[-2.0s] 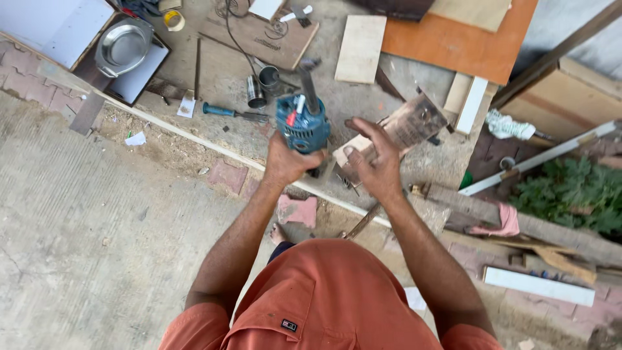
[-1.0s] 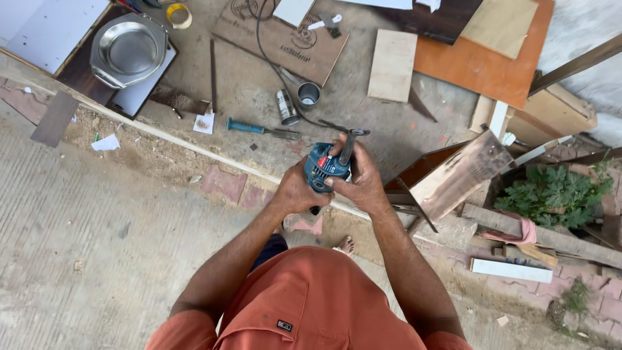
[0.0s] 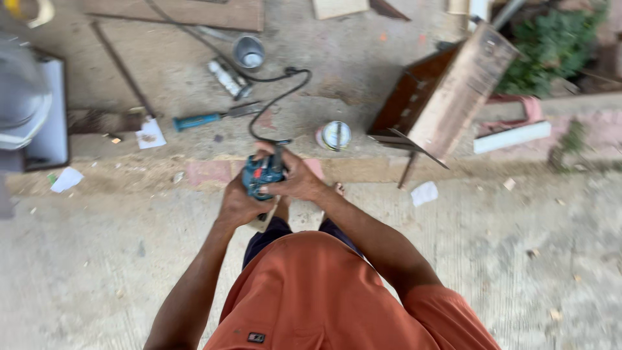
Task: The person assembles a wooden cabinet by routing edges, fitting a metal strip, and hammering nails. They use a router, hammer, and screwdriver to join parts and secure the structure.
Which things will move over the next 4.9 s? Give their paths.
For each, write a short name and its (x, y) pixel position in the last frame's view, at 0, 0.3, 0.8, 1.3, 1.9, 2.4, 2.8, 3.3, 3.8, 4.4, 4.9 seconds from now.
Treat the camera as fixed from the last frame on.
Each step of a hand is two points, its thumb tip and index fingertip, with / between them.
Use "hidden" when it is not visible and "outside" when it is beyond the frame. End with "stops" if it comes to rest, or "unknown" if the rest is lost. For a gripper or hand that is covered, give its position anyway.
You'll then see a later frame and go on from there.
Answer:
blue corded trim router: (262, 182) (269, 171) (275, 162) (276, 162) (276, 159) (285, 162) (287, 162) (286, 167) (253, 125) (268, 111) (266, 109)
left hand: (275, 200)/(262, 173) (276, 193)/(262, 162) (283, 185)/(268, 154) (283, 184)/(267, 151) (280, 180)/(264, 146) (292, 180)/(276, 145) (292, 183)/(279, 147) (285, 186)/(277, 151) (257, 133)/(250, 114) (269, 113)/(261, 101) (266, 110)/(258, 93)
right hand: (263, 191)/(258, 142) (269, 183)/(268, 134) (278, 173)/(272, 124) (286, 149)/(278, 126) (285, 148)/(284, 121) (300, 149)/(301, 121) (300, 151)/(301, 127) (297, 160)/(308, 131) (322, 201)/(321, 183) (313, 191)/(315, 167) (302, 182)/(302, 159)

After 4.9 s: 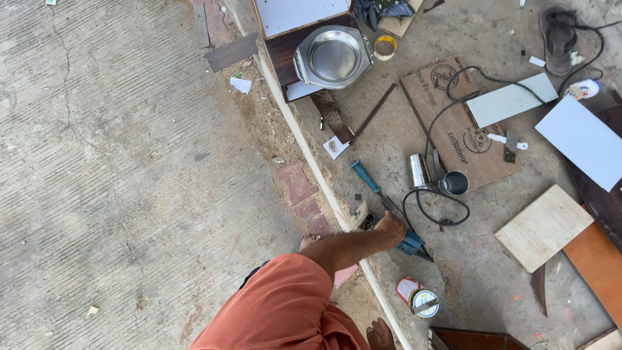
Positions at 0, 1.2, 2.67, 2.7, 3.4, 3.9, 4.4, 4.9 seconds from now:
left hand: (396, 237)/(404, 223) (255, 285)/(261, 273) (175, 183)/(178, 176) (173, 186)/(175, 179) (130, 122)/(131, 119) (151, 66)/(160, 63) (209, 75)/(218, 73) (218, 113)/(222, 109)
right hand: (359, 301)/(374, 288) (329, 324)/(330, 312) (224, 144)/(235, 133) (222, 134)/(233, 125) outside (222, 56)/(256, 58) (254, 141)/(267, 142) (362, 134)/(374, 137)

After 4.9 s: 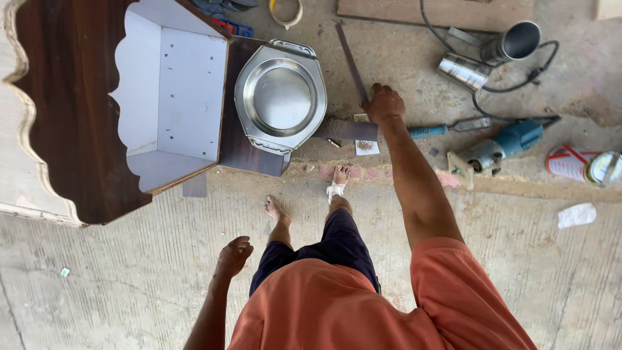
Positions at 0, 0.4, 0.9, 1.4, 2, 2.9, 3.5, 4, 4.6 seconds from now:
long thin dark strip: (352, 64) (360, 54) (302, 187) (188, 213) (188, 192) (188, 185) (172, 186) (167, 185) (171, 176)
left hand: (258, 241)/(252, 231) (275, 236)/(268, 226) (292, 213)/(285, 190) (200, 198)/(196, 201) (200, 177)/(191, 177) (196, 176)/(188, 177) (188, 177)/(178, 172) (182, 177)/(177, 176) (181, 172)/(177, 176)
right hand: (359, 103)/(370, 90) (372, 82)/(374, 74) (314, 189)/(307, 184) (250, 189)/(251, 165) (229, 191)/(228, 165) (211, 184)/(209, 155) (180, 194)/(175, 176) (177, 190)/(171, 174) (169, 183)/(164, 169)

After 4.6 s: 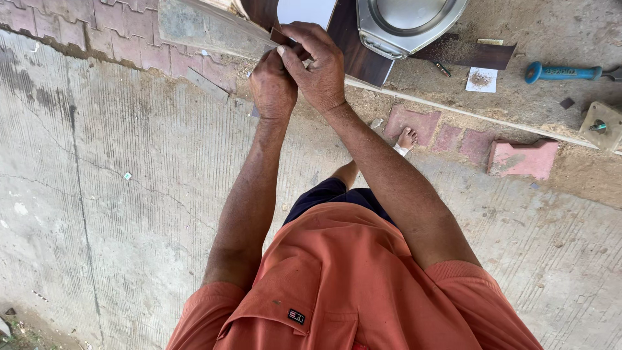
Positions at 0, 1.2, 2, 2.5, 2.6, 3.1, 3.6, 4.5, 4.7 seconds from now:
blue corded trim router: (607, 122) (607, 122) (607, 122) (607, 122) (607, 122) (607, 122) (607, 122) (568, 248) (608, 291)
long thin dark strip: (283, 39) (285, 37) (297, 97) (440, 245) (469, 276) (521, 346) (507, 306) (516, 301) (573, 321)
left hand: (300, 28)/(293, 35) (283, 85)/(276, 77) unknown
right hand: (279, 47)/(280, 25) (278, 41)/(278, 20) (295, 118)/(297, 80) (435, 248)/(433, 229) (461, 282)/(468, 267) (522, 325)/(534, 323) (504, 280)/(507, 278) (517, 283)/(515, 280) (575, 313)/(576, 311)

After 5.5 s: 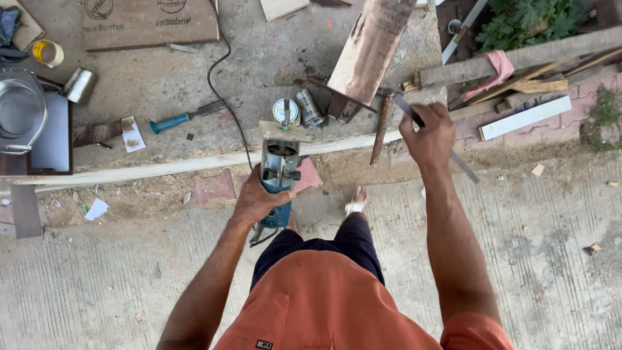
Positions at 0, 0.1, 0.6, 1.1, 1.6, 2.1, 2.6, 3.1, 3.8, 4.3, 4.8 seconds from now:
blue corded trim router: (278, 180) (278, 167) (290, 150) (292, 150) (290, 152) (289, 151) (289, 153) (290, 152) stops
long thin dark strip: (436, 139) (433, 100) (390, 45) stops
left hand: (292, 195)/(277, 166) (291, 183)/(271, 153) (299, 178)/(272, 150) (299, 177)/(274, 145) (295, 178)/(270, 150) (297, 179)/(271, 150) (297, 180)/(270, 152) (296, 179)/(272, 151) (301, 180)/(277, 150) stops
right hand: (411, 114)/(413, 105) (398, 82)/(400, 73) (342, 53)/(344, 47) (342, 56)/(341, 47) (343, 57)/(341, 49) (344, 59)/(340, 49) (344, 60)/(340, 50) stops

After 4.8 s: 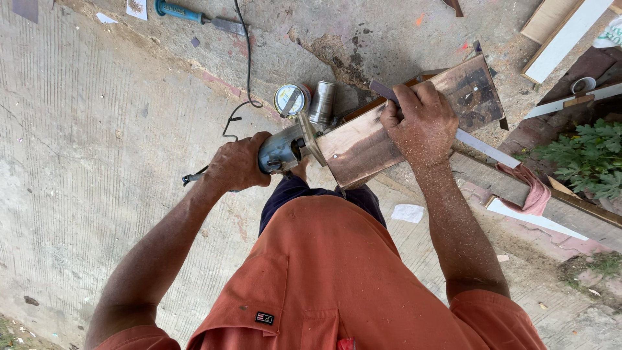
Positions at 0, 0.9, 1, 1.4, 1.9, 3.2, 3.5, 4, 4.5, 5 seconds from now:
blue corded trim router: (277, 153) (302, 204) (303, 203) (301, 200) (301, 199) (303, 200) (303, 199) stops
long thin dark strip: (445, 126) (449, 112) (452, 110) (440, 107) (439, 110) (443, 114) stops
left hand: (266, 181)/(269, 138) (295, 227)/(292, 185) (294, 218)/(292, 180) (290, 223)/(287, 183) (290, 224)/(287, 184) (295, 228)/(290, 183) (296, 228)/(290, 183) (299, 227)/(291, 182) stops
right hand: (396, 104)/(399, 89) (398, 86)/(401, 76) (398, 87)/(399, 73) (391, 84)/(392, 69) (389, 85)/(392, 71) (391, 91)/(392, 76) stops

